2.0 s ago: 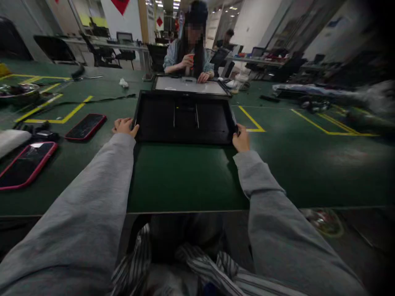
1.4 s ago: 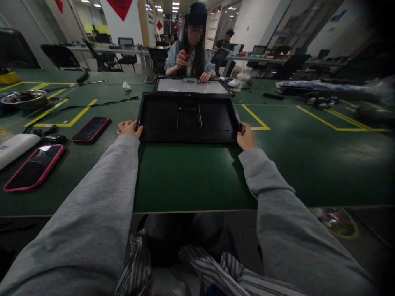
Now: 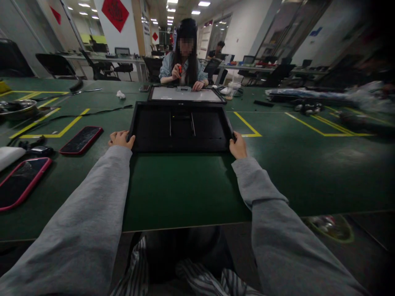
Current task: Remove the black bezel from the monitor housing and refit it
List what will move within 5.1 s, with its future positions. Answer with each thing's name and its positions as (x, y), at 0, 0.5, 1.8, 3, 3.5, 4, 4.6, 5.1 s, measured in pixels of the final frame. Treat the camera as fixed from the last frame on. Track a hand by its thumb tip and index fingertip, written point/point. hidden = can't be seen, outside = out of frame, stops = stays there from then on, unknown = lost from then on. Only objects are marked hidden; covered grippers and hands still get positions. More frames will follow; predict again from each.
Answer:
black bezel frame: (181, 127) (181, 127) (225, 132) (294, 135) (297, 132) (306, 127) (334, 114) (251, 101)
black monitor housing: (181, 128) (181, 128) (225, 135) (295, 137) stops
left hand: (134, 137)/(132, 132) (134, 136)/(133, 132) (168, 135)/(170, 137) unknown
right hand: (229, 139)/(232, 131) (229, 138)/(231, 131) (179, 137)/(183, 125) (246, 143)/(255, 139) (249, 141)/(254, 138) (251, 138)/(258, 138) (264, 134)/(272, 134) (230, 137)/(231, 135)

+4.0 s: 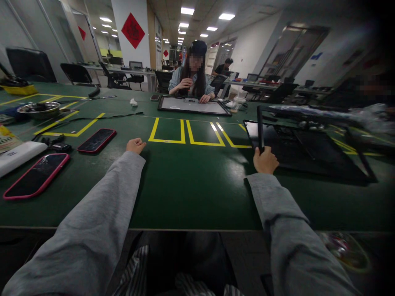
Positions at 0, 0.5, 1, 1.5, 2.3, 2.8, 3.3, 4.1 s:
black bezel frame: (310, 141) (337, 131) (257, 114) (178, 144) (184, 144) (184, 145) (185, 154) (189, 157)
right hand: (257, 149)/(263, 150) (269, 146)/(277, 147) (237, 146)/(238, 145) (195, 178)/(196, 175) (204, 171)/(208, 178) (209, 164)/(206, 171) (211, 159)/(209, 164) (209, 172)/(205, 165)

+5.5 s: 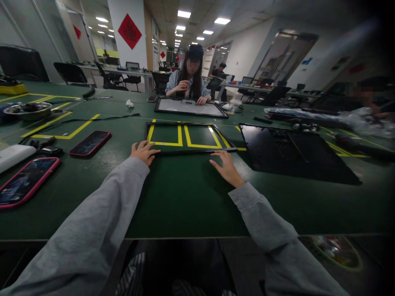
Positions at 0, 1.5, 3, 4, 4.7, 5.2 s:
black bezel frame: (186, 137) (185, 133) (183, 135) (186, 114) (193, 106) (193, 119)
black monitor housing: (292, 151) (292, 151) (292, 151) (292, 150) (200, 139) (204, 139)
left hand: (158, 157)/(162, 153) (149, 145)/(153, 140) (156, 151)/(153, 146) (153, 141)/(148, 139) (155, 140)/(149, 136) (161, 145)/(156, 142)
right hand: (211, 161)/(210, 155) (224, 151)/(224, 147) (228, 147)/(223, 150) (244, 156)/(245, 147) (159, 149)/(159, 146) (277, 138)/(262, 140)

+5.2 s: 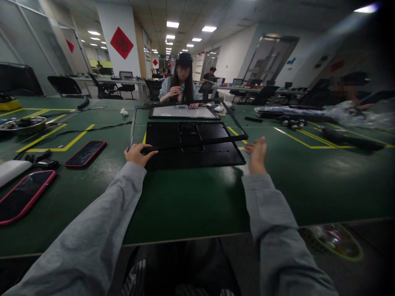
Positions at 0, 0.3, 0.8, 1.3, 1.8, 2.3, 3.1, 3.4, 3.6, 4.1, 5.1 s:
black bezel frame: (184, 123) (192, 129) (188, 142) (191, 142) (187, 142) (185, 140) (185, 137) (185, 140) (185, 142) (185, 142) (180, 140)
black monitor housing: (192, 144) (192, 144) (192, 144) (192, 144) (192, 144) (192, 144) (192, 144) (192, 144) (192, 144) (192, 144) (184, 141)
left hand: (155, 151)/(150, 147) (161, 158)/(157, 154) (165, 165)/(161, 161) (148, 154)/(141, 146) (141, 152)/(137, 150) (140, 150)/(137, 149) (139, 150)/(138, 149) (139, 152)/(137, 151) (139, 152)/(137, 151) (140, 151)/(135, 151) (135, 150)/(131, 148)
right hand: (263, 136)/(251, 139) (253, 138)/(247, 144) (238, 148)/(239, 146) (238, 151)/(238, 147) (234, 150)/(235, 149) (229, 148)/(230, 145) (233, 148)/(232, 144) (233, 150)/(232, 145) (232, 150)/(232, 145) (230, 151)/(232, 144) (226, 149)/(227, 144)

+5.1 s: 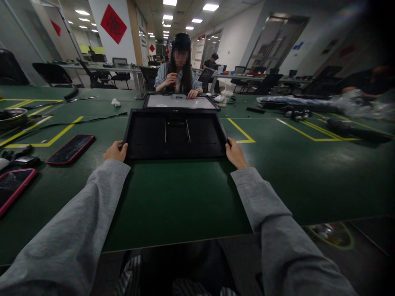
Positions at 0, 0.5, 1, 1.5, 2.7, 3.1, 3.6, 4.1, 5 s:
right hand: (225, 143)/(226, 137) (226, 143)/(227, 139) (225, 144)/(226, 138) (226, 143)/(230, 137) (175, 150)/(180, 139) (175, 150)/(178, 140) (230, 143)/(233, 143) (228, 146)/(227, 144) (229, 144)/(229, 141)

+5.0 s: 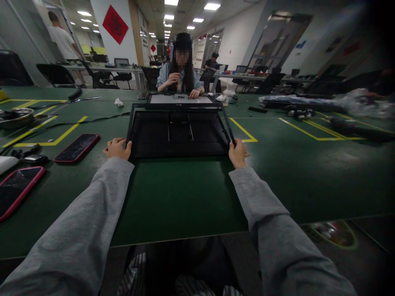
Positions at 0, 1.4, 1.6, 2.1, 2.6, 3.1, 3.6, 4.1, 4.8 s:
black bezel frame: (179, 130) (179, 133) (179, 132) (179, 132) (179, 131) (179, 133) (179, 133) (182, 134) (244, 141)
black monitor housing: (179, 134) (179, 134) (179, 134) (179, 134) (179, 134) (179, 134) (179, 134) (182, 135) (244, 143)
left hand: (131, 142)/(130, 140) (131, 143)/(130, 141) (131, 143)/(130, 140) (131, 143)/(131, 141) (131, 143)/(131, 140) (131, 143)/(131, 141) (130, 142)/(123, 131) (136, 144)/(133, 137) (143, 142)/(146, 138)
right hand: (232, 143)/(231, 140) (232, 144)/(231, 142) (232, 144)/(231, 142) (232, 144)/(231, 142) (232, 143)/(231, 142) (232, 144)/(230, 143) (229, 144)/(234, 135) (230, 140)/(226, 133) (186, 152)/(186, 143)

